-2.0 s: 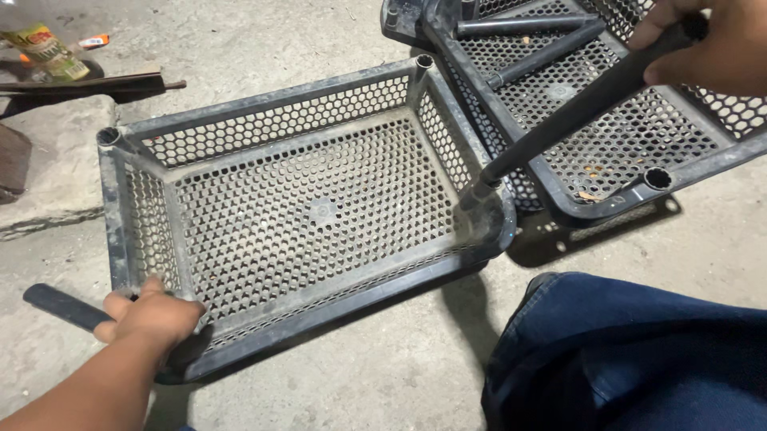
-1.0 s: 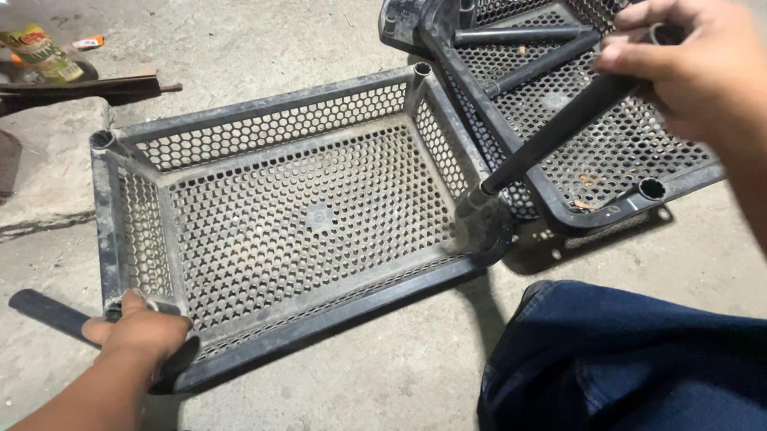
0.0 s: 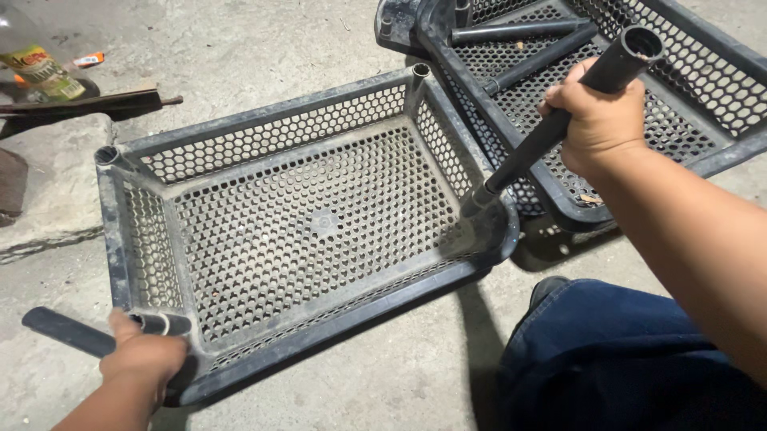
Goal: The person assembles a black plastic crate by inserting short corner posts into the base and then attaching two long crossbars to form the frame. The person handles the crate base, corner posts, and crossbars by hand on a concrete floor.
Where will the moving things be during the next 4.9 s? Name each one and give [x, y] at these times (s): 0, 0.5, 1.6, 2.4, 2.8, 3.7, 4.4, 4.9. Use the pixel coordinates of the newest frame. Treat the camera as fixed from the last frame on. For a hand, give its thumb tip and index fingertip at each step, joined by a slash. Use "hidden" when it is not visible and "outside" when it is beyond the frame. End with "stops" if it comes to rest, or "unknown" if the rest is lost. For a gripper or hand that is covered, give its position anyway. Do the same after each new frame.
black perforated plastic crate base: [322, 223] [327, 222] [309, 217] [311, 217] [313, 221] [309, 216] stops
long black plastic tube: [561, 120] [555, 118] [559, 121] [552, 126] [547, 131] [528, 142] [522, 137] [529, 135]
left hand: [184, 342]/[106, 316] [156, 345]/[122, 352] [259, 343]/[243, 297] [307, 374]/[286, 309] [310, 371]/[286, 311] [304, 384]/[285, 304] [315, 386]/[288, 302] [315, 383]/[288, 300]
right hand: [557, 84]/[573, 78] [552, 71]/[569, 72] [555, 82]/[575, 71] [543, 83]/[562, 82] [535, 88]/[563, 79] [529, 94]/[546, 94] [534, 61]/[545, 72] [536, 82]/[541, 88]

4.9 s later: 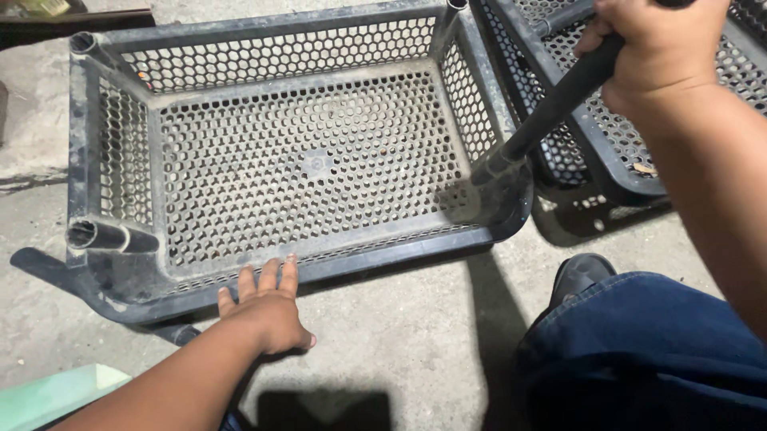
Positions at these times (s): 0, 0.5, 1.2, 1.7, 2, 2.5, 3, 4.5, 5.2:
black perforated plastic crate base: [316, 163] [315, 163] [315, 162] [318, 163] [318, 162] [319, 163] [321, 166] [323, 180] [322, 176]
long black plastic tube: [587, 74] [577, 75] [580, 76] [584, 77] [589, 75] [588, 77] [602, 79] [621, 97] [621, 97]
long black plastic tube: [77, 284] [77, 284] [77, 284] [77, 284] [77, 284] [77, 284] [77, 284] [77, 284] outside
left hand: [312, 345]/[288, 255] [312, 347]/[288, 257] [317, 344]/[291, 256] [315, 345]/[291, 253] [315, 344]/[290, 253] [316, 344]/[291, 252] [312, 345]/[291, 253] [170, 333]/[167, 329] [126, 338]/[108, 345]
right hand: [607, 2]/[613, 9] outside [599, 3]/[604, 14] outside/[613, 0] outside outside [609, 14]/[637, 9] [511, 208]/[541, 178] [488, 245]/[488, 230]

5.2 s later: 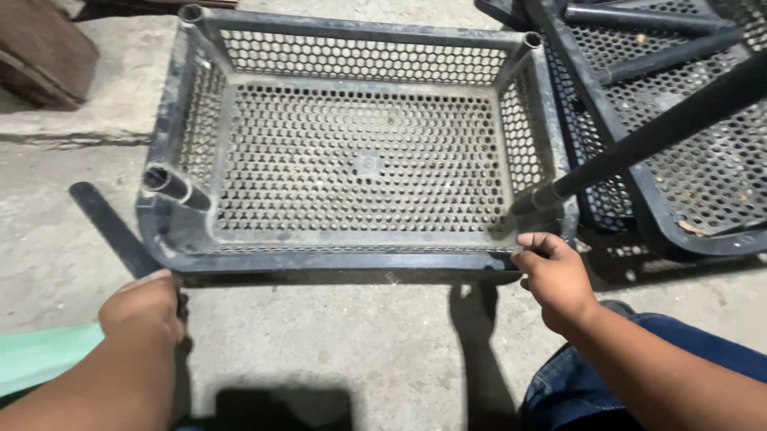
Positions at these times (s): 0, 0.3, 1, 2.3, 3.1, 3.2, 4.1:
long black plastic tube: [132, 251] [37, 193] [31, 85] [46, 83] [38, 97] [31, 90] [30, 65]
left hand: [165, 280]/[147, 283] [153, 237]/[144, 229] [156, 153]/[93, 116] [149, 162]/[124, 148] [90, 101]/outside [78, 73]/outside [97, 64]/[42, 47]
right hand: [516, 254]/[517, 241] [497, 256]/[496, 246] [489, 248]/[488, 237] [496, 257]/[494, 248] [500, 260]/[499, 251] [498, 258]/[496, 249] [492, 247]/[490, 239]

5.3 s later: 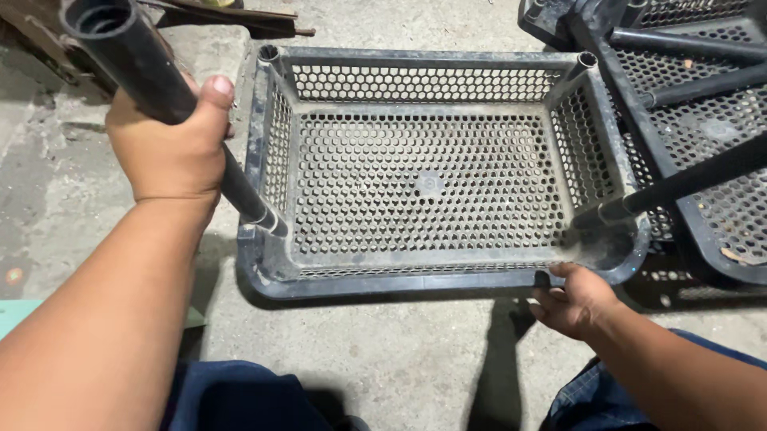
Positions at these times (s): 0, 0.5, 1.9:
black perforated plastic crate base: [429, 184] [431, 182] [450, 164]
long black plastic tube: [707, 174] [707, 174] outside
long black plastic tube: [187, 125] [169, 123] [182, 122]
left hand: [223, 89]/[197, 101] [210, 104]/[190, 108] [180, 51]/[143, 51]
right hand: [556, 268]/[546, 276] [559, 258]/[620, 257] outside

